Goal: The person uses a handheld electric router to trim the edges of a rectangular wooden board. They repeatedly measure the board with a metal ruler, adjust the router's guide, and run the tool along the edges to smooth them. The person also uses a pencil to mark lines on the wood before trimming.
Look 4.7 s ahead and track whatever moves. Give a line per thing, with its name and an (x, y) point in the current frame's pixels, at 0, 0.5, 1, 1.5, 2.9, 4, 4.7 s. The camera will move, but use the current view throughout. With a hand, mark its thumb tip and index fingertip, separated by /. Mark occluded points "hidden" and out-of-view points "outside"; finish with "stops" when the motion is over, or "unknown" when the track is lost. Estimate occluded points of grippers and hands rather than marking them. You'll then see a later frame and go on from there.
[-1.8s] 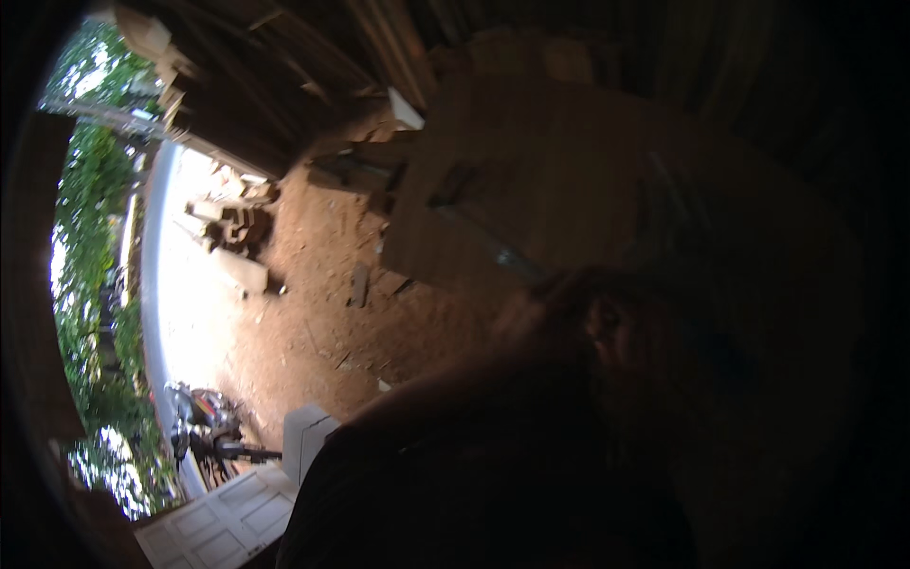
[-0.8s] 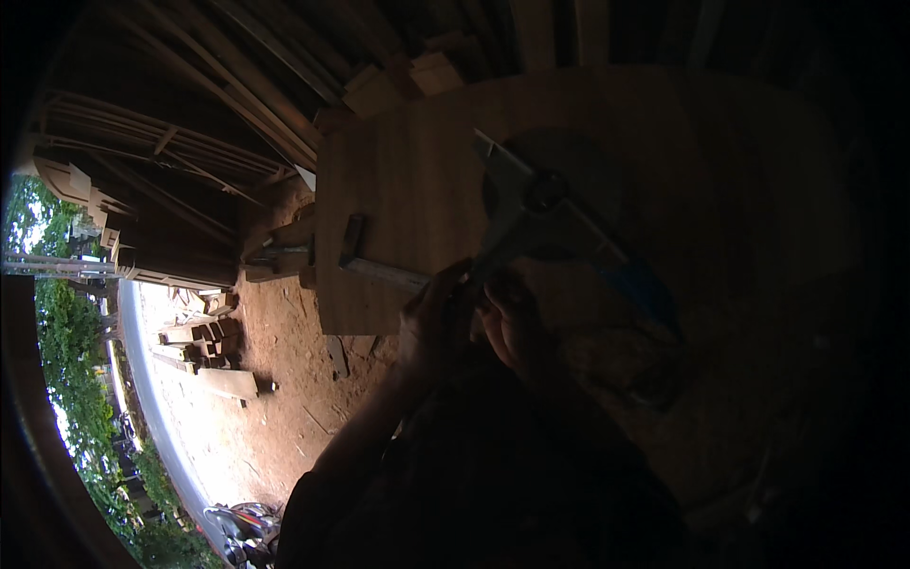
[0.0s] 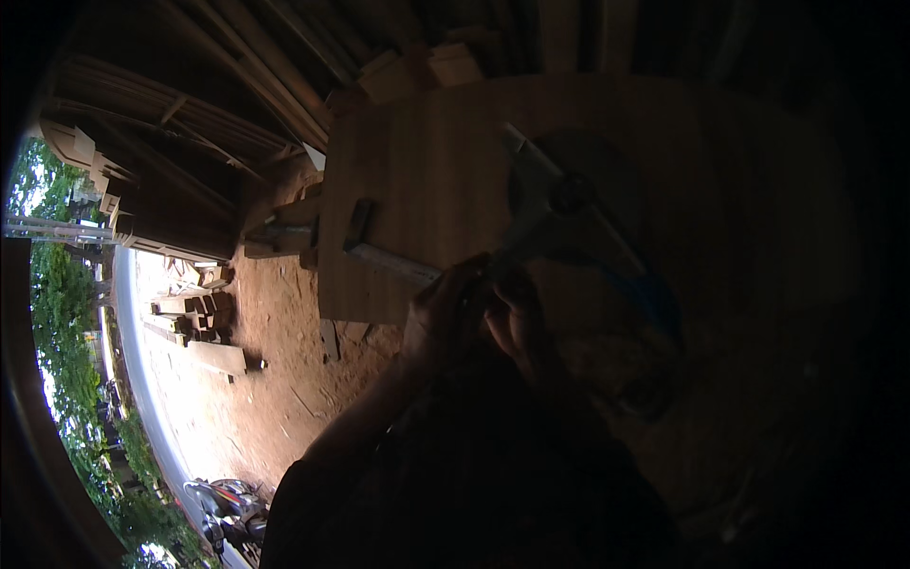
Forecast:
metal try square ruler: (387, 259) (387, 259) (387, 259) (387, 259) (387, 259) (397, 246) (337, 408)
blue electric router with metal guide: (572, 203) (576, 202) (584, 203) (578, 205) (597, 211) stops
left hand: (485, 282)/(482, 257) (494, 300)/(492, 263) (519, 291)/(514, 266) (512, 285)/(508, 262) (366, 335)/(369, 316) (347, 324)/(337, 315) (352, 459)/(353, 447)
right hand: (502, 282)/(493, 265) (505, 278)/(497, 280) (517, 284)/(494, 282) (516, 284)/(500, 295) (387, 322)/(389, 322) (416, 273)/(433, 265) (343, 423)/(339, 394)

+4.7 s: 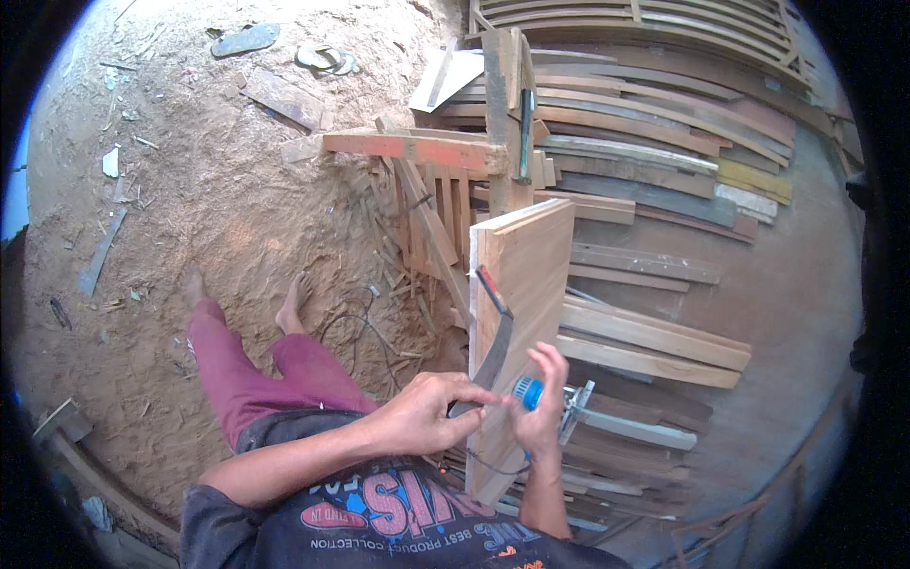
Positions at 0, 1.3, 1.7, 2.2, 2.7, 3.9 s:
metal try square ruler: (498, 346) (588, 261) (590, 258) (590, 262) (582, 263) (589, 250)
left hand: (483, 415)/(495, 404) (264, 349)/(256, 336) (264, 352)/(258, 342) (263, 354)/(259, 345) stops
right hand: (518, 380)/(530, 356) (548, 254)/(563, 247) (549, 253)/(566, 244) (550, 258)/(566, 246) (543, 263)/(558, 251) (545, 253)/(563, 240)

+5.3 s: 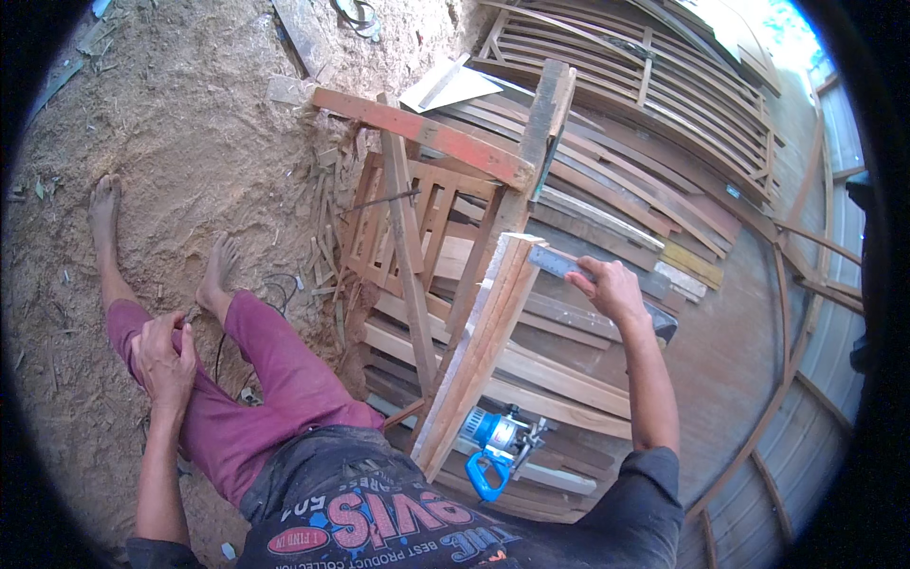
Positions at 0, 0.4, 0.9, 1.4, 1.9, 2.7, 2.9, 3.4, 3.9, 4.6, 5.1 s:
metal try square ruler: (603, 283) (603, 282) (603, 284) (554, 345) (466, 390) (472, 153) (480, 150) hidden hidden hidden hidden
blue electric router with metal guide: (500, 437) (500, 437) (500, 437) (500, 437) (500, 437) (500, 437) (500, 437) (502, 435) (484, 408) stops
left hand: (183, 330)/(178, 318) (183, 328)/(179, 318) (183, 327)/(178, 316) (179, 323)/(169, 310) (422, 380)/(401, 382) (482, 163)/(460, 161) (478, 165)/(457, 159) (518, 375)/(513, 363) (523, 397)/(531, 384) (523, 404)/(531, 383) (524, 404)/(534, 387)
right hand: (568, 277)/(580, 266) (568, 277)/(580, 266) (568, 277)/(581, 266) (562, 321)/(551, 330) (503, 383)/(483, 372) (410, 411)/(393, 410) (427, 439)/(408, 438) (471, 464)/(458, 474) (462, 436)/(448, 426) (491, 396)/(474, 391) (490, 394)/(478, 388)

